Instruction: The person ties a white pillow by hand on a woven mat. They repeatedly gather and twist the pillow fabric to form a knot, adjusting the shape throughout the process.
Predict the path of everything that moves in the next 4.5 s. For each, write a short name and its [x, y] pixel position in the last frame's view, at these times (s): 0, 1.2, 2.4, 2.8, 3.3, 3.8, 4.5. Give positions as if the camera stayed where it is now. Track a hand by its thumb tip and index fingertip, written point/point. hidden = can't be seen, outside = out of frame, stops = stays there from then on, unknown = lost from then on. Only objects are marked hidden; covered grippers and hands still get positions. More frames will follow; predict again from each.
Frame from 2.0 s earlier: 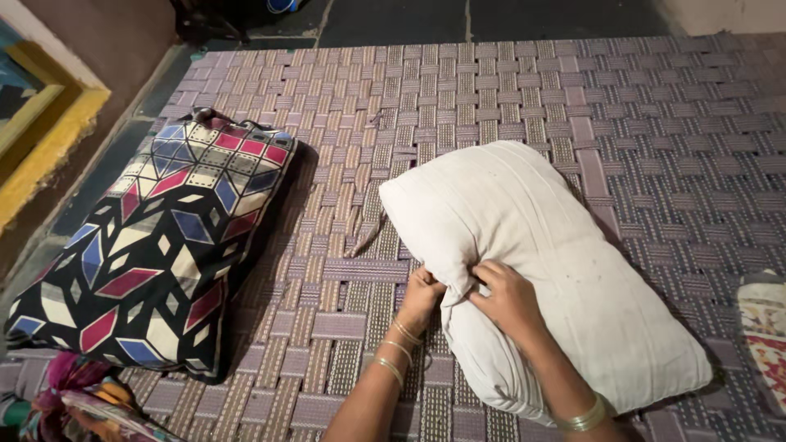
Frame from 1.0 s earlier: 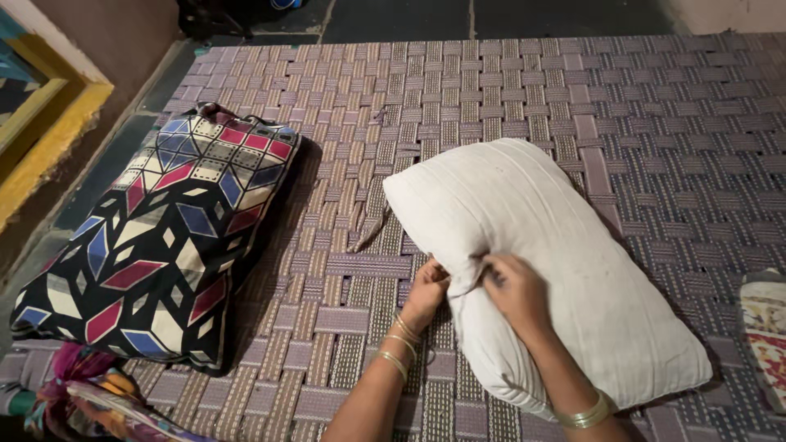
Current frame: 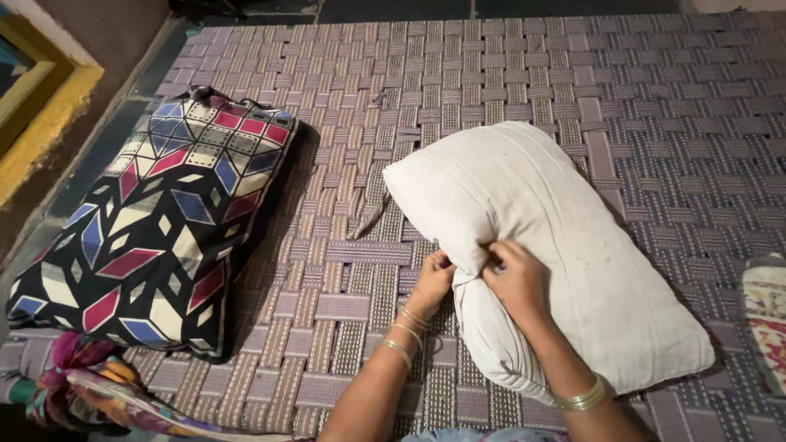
white pillow: [547, 260] [545, 263] [544, 259] [541, 264] [544, 265] [515, 260] [480, 282]
left hand: [464, 264]/[470, 255] [451, 258]/[450, 240] [453, 257]/[456, 249] [463, 276]/[461, 277] [458, 259]/[454, 243] [458, 261]/[438, 248] [459, 281]/[455, 258]
right hand: [489, 264]/[494, 247] [466, 253]/[463, 222] [474, 254]/[472, 233] [505, 227]/[510, 217] [481, 259]/[480, 243] [608, 209]/[609, 200] [488, 285]/[493, 262]

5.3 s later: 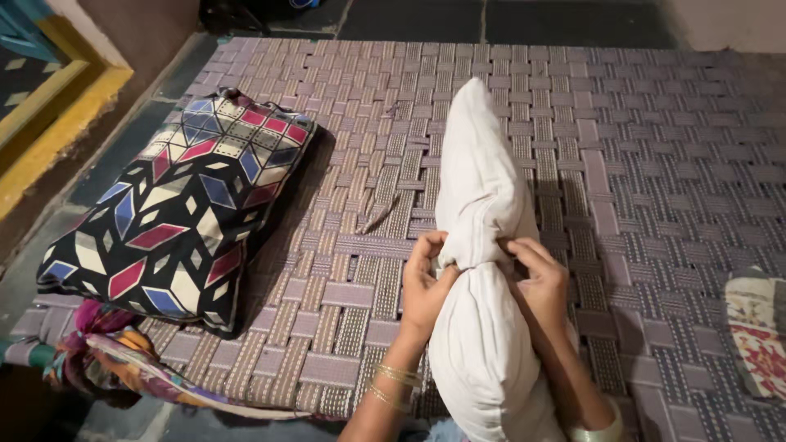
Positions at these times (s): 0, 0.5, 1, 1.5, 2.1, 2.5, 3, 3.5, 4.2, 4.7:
white pillow: [486, 264] [491, 268] [494, 269] [495, 264] [504, 262] [505, 267] [489, 268] [509, 265] [501, 266] [500, 268]
left hand: [464, 266]/[456, 237] [473, 264]/[463, 242] [471, 268]/[468, 254] [461, 264]/[454, 240] [445, 263]/[437, 259] [462, 270]/[461, 258] [470, 267]/[475, 243] [479, 272]/[475, 234] [475, 264]/[470, 233] [465, 251]/[457, 224]
right hand: [494, 267]/[505, 241] [503, 272]/[504, 252] [502, 281]/[503, 250] [516, 274]/[529, 240] [563, 246]/[585, 238] [554, 253]/[558, 234] [504, 283]/[510, 258] [550, 262]/[550, 250] [525, 252]/[528, 243] [546, 237]/[543, 228]

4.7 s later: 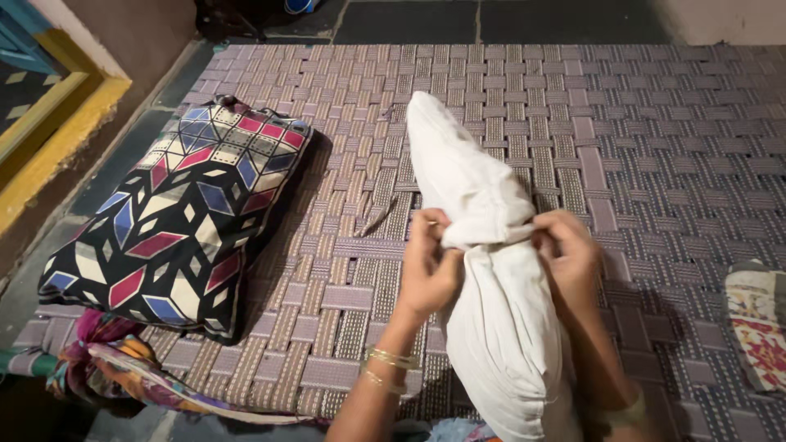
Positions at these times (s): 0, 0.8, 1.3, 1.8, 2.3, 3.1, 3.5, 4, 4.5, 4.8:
white pillow: [495, 264] [491, 269] [494, 252] [490, 223] [491, 218] [499, 221] [497, 225] [498, 222] [502, 224] [504, 231]
left hand: [459, 249]/[450, 221] [447, 245]/[439, 216] [487, 219]/[479, 187] [486, 201]/[474, 175] [489, 208]/[477, 186] [477, 215]/[465, 197] [480, 218]/[473, 202] [472, 209]/[462, 195] [485, 220]/[476, 198] [492, 226]/[486, 206]
right hand: [541, 232]/[537, 223] [549, 227]/[546, 204] [520, 207]/[521, 189] [506, 208]/[508, 188] [505, 230]/[511, 205] [550, 206]/[559, 194] [521, 225]/[530, 206] [549, 210]/[556, 194] [557, 211]/[561, 204] [527, 237]/[525, 227]

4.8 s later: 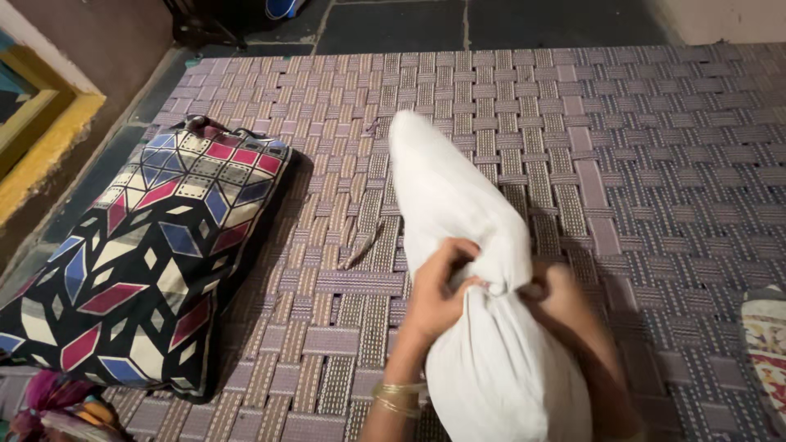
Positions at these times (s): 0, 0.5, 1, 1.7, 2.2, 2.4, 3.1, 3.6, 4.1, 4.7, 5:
white pillow: [488, 280] [494, 277] [494, 277] [481, 289] [484, 315] [488, 324] [477, 327] [467, 332] [467, 331] [483, 317] [483, 323]
left hand: [473, 280]/[465, 258] [477, 280]/[470, 248] [477, 280]/[473, 249] [465, 308]/[463, 283] [465, 326]/[465, 303] [416, 301]/[412, 295] [463, 327]/[452, 310] [455, 329]/[441, 321] [446, 337]/[442, 320] [470, 330]/[454, 283] [451, 332]/[442, 315]
right hand: [514, 283]/[511, 271] [529, 271]/[534, 251] [507, 284]/[514, 258] [515, 308]/[499, 292] [526, 320]/[523, 300] [570, 309]/[574, 294] [513, 316]/[517, 307] [507, 325]/[504, 315] [500, 327]/[491, 300] [530, 309]/[515, 305] [546, 315]/[539, 304]

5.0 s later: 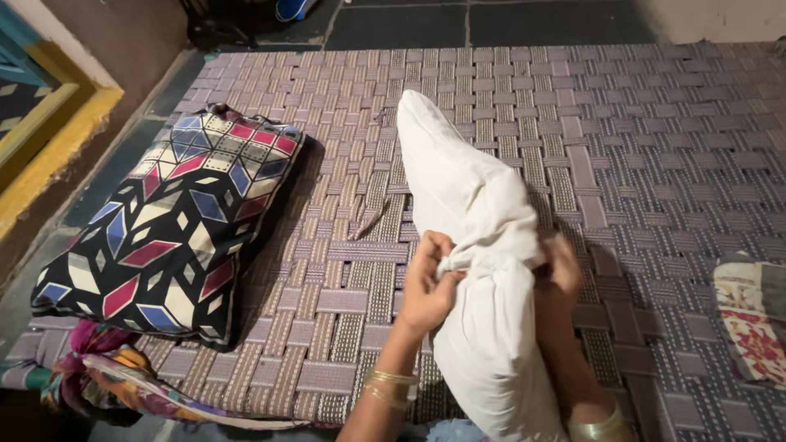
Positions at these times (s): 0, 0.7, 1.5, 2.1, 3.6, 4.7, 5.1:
white pillow: [484, 263] [496, 266] [486, 265] [482, 268] [497, 263] [500, 259] [494, 264]
left hand: [456, 269]/[448, 254] [466, 272]/[453, 244] [476, 267]/[469, 244] [471, 268]/[466, 251] [465, 264]/[454, 259] [462, 274]/[456, 250] [448, 271]/[436, 256]
right hand: [539, 255]/[532, 248] [561, 248]/[559, 239] [513, 258]/[513, 251] [505, 270]/[502, 250] [569, 273]/[579, 259] [568, 261]/[567, 246] [567, 263]/[571, 249]

